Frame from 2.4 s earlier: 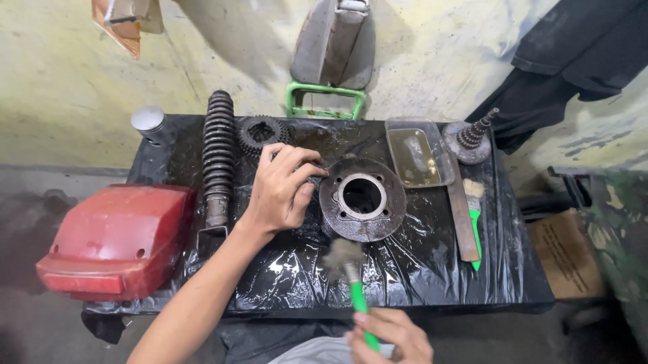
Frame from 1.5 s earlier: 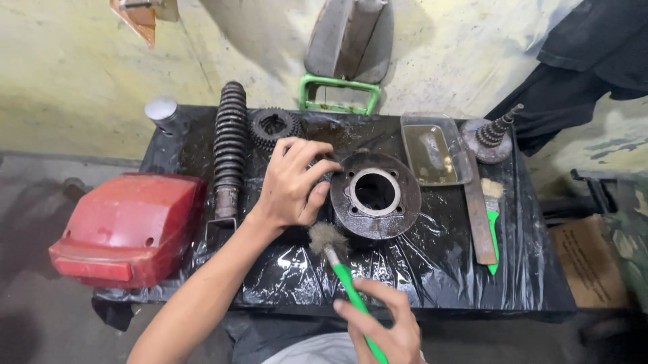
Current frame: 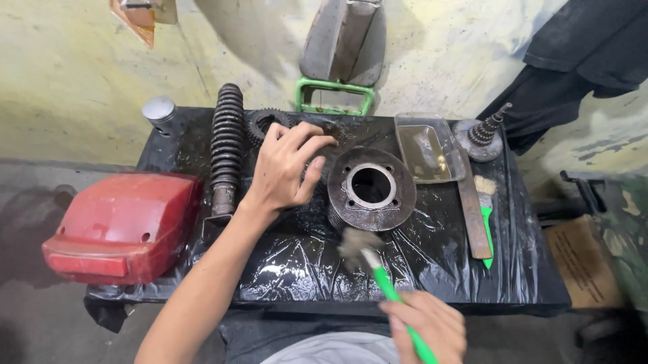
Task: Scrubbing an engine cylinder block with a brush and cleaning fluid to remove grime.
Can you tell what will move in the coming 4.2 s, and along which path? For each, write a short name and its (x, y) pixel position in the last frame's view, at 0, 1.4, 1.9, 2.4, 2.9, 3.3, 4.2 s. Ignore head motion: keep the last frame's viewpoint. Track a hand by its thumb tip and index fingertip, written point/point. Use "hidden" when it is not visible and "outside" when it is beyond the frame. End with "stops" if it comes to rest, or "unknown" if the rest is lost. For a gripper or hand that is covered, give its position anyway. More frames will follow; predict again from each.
green-handled brush with frayed bristles: (384, 283) (462, 190) (405, 278) (466, 210) (464, 246) (436, 271) (454, 233)
right hand: (395, 315)/(382, 308) (487, 196)/(479, 192) (422, 296)/(409, 286) (481, 221)/(473, 215) (475, 249)/(465, 247) (457, 277)/(446, 272) (459, 233)/(450, 233)

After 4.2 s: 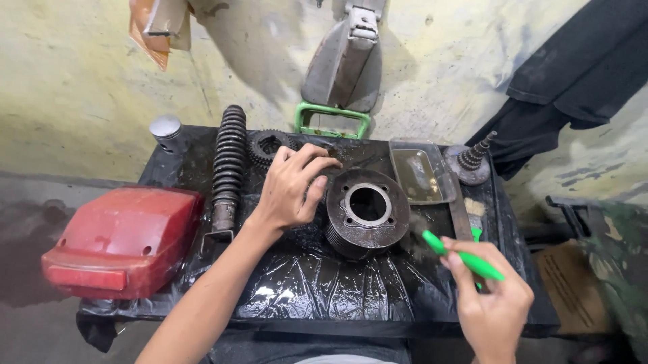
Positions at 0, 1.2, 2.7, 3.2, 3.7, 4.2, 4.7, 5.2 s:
green-handled brush with frayed bristles: (448, 251) (346, 292) (405, 278) (357, 289) (379, 298) (421, 297) (377, 302) (375, 296)
left hand: (323, 178)/(337, 164) (322, 178)/(335, 162) (323, 178)/(336, 163) (323, 178)/(335, 162) (323, 177)/(334, 164) (335, 174)/(338, 157) (336, 170)/(339, 155) (320, 147)/(322, 130)
right hand: (453, 251)/(445, 251) (353, 317)/(343, 309) (406, 301)/(391, 295) (370, 315)/(352, 312) (394, 334)/(390, 327) (447, 318)/(439, 314) (389, 323)/(381, 312) (381, 310)/(374, 304)

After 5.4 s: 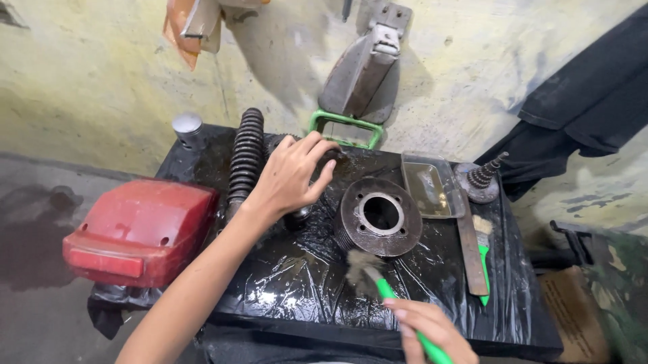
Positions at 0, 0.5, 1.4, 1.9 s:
green-handled brush with frayed bristles: (391, 298) (397, 298) (387, 292) (377, 292)
left hand: (333, 163)/(335, 146) (324, 171)/(327, 155) (319, 179)/(318, 159) (318, 196)/(321, 181)
right hand: (405, 321)/(392, 311) (419, 325)/(408, 315) (402, 324)/(392, 309) (380, 309)/(373, 301)

